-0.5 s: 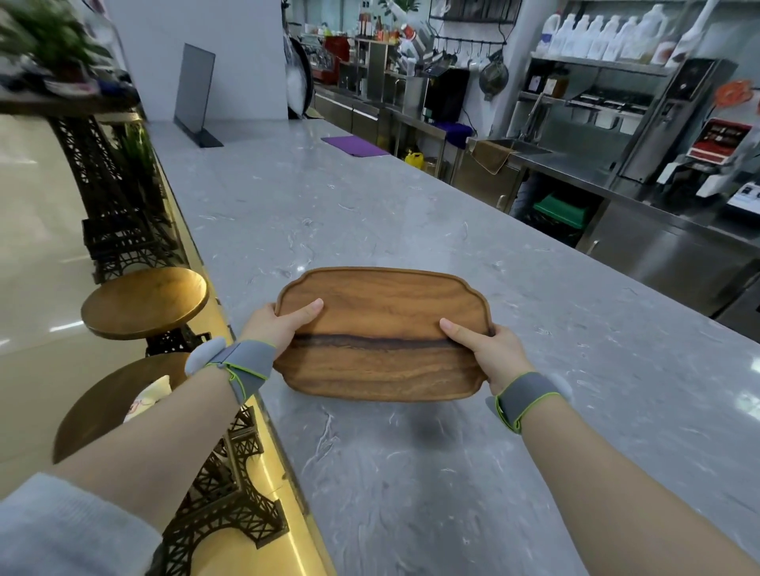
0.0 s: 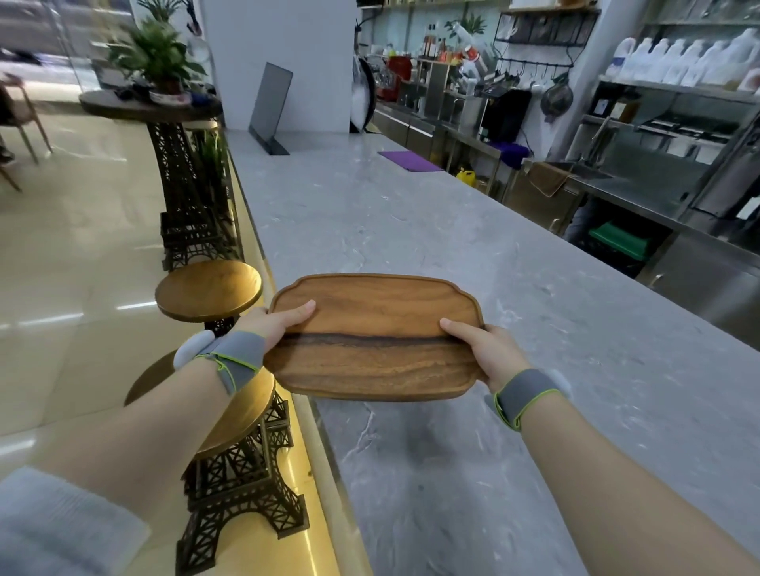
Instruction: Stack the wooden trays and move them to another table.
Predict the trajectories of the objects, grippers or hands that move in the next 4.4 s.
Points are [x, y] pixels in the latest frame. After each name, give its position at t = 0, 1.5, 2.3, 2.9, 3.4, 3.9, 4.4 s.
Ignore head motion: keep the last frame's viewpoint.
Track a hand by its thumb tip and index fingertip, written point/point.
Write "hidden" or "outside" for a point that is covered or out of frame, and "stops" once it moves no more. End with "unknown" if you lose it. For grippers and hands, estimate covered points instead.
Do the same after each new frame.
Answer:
dark brown wooden tray: [375, 336] outside hidden hidden hidden hidden hidden
left hand: [317, 300]/[290, 315] outside unknown
right hand: [438, 319]/[452, 326] outside unknown

